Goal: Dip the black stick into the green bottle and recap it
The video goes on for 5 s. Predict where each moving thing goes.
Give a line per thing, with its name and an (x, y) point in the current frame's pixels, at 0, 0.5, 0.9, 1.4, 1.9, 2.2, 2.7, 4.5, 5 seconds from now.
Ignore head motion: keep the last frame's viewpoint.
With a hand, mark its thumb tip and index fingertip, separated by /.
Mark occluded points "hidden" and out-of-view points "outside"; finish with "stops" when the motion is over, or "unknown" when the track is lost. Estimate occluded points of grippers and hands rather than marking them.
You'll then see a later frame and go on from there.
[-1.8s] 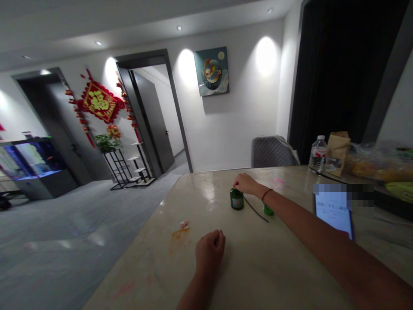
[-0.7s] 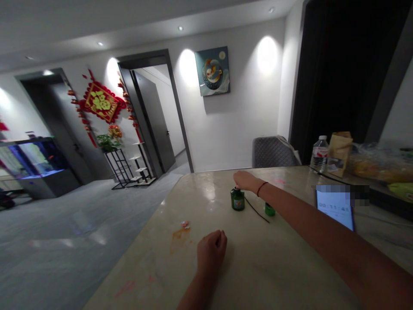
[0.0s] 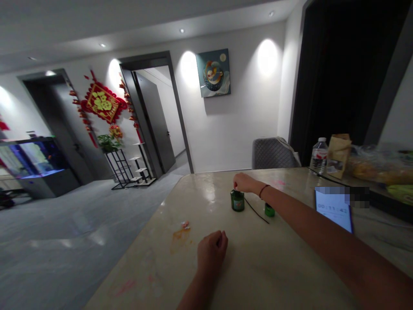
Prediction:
short white stick: (236, 188) (237, 184) (238, 186) (236, 188) (244, 188) (250, 189) (260, 189) hidden (263, 248)
right hand: (238, 188)/(235, 189) (241, 179)/(240, 178) (242, 184)/(238, 185) (239, 188)/(237, 189) (238, 187)/(235, 187) (237, 187)/(235, 186) (259, 181)/(259, 182) unknown

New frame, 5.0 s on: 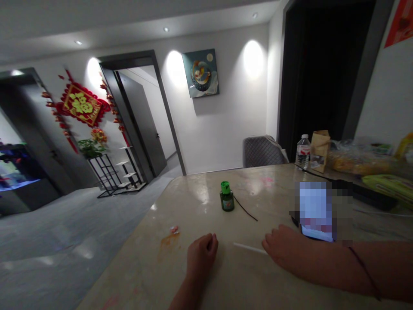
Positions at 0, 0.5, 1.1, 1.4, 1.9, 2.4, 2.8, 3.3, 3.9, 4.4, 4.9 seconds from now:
green glass bottle: (227, 202) (227, 202) (227, 202) (227, 202) (227, 202) (227, 202) (227, 202) (232, 203) (227, 204) (219, 216) (219, 216)
shiny green bottle cap: (225, 188) (224, 187) (226, 187) (226, 186) (227, 189) (228, 186) (227, 187) (228, 187) (225, 190) (216, 199) (216, 199)
short white stick: (250, 248) (242, 218) (242, 218) (242, 218) (242, 218) (242, 218) (242, 218) (242, 218) (242, 218) (242, 218) (237, 207)
thin black stick: (245, 211) (245, 211) (245, 211) (245, 211) (245, 211) (245, 211) (245, 211) (245, 211) (245, 211) (240, 203) (238, 203)
right hand: (275, 254)/(268, 259) (224, 193)/(224, 185) (225, 191)/(222, 179) (222, 192)/(219, 174) (222, 188)/(225, 178) (228, 194)/(226, 181) (224, 193)/(223, 176) (227, 198)/(226, 183) (223, 202)/(226, 192) (248, 216)/(243, 209) (239, 211)/(237, 209)

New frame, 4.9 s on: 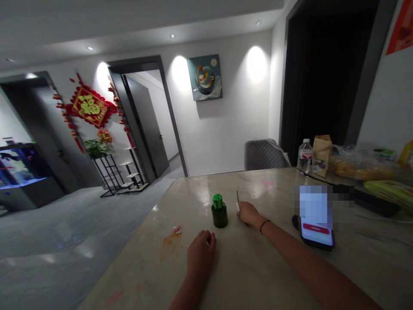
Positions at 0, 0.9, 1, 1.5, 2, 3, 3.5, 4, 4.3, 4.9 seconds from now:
green glass bottle: (220, 217) (220, 217) (220, 217) (220, 217) (220, 217) (224, 226) (228, 227) (229, 217) (228, 210) (227, 213)
shiny green bottle cap: (217, 201) (217, 201) (217, 201) (217, 201) (217, 201) (221, 207) (228, 204) (232, 193) (230, 191) (230, 197)
short white stick: (238, 208) (237, 221) (237, 221) (237, 221) (237, 221) hidden hidden hidden hidden hidden
thin black stick: (239, 205) (244, 217) stops
left hand: (212, 235)/(212, 245) (215, 231)/(208, 244) (215, 230)/(208, 243) (205, 210)/(204, 232) (226, 212)/(219, 228) (216, 239)/(218, 238) (212, 223)/(214, 219) (220, 207)/(231, 209) (238, 217)/(218, 196) (236, 216)/(222, 202)
right hand: (240, 213)/(238, 211) (249, 217)/(250, 221) (249, 217)/(249, 221) (243, 214)/(261, 213) (231, 210)/(246, 218) (217, 216)/(218, 209) (224, 213)/(223, 208) (229, 201)/(226, 199) (224, 198)/(225, 196) (233, 186)/(233, 188)

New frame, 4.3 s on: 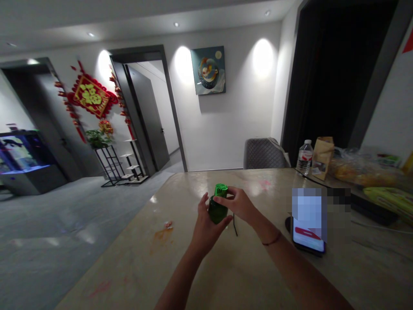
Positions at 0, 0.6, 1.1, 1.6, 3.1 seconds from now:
green glass bottle: (218, 210) (217, 213) (220, 218) (218, 215) (220, 219)
shiny green bottle cap: (221, 191) (221, 197) (228, 204) (225, 201) (228, 203)
left hand: (227, 218)/(209, 195) (225, 217)/(213, 202) (228, 226)/(219, 207) (227, 223)/(217, 205) (229, 228)/(219, 208)
right hand: (214, 198)/(216, 195) (224, 186)/(224, 188) (225, 200)/(230, 203) (224, 197)/(227, 177) (225, 201)/(224, 190)

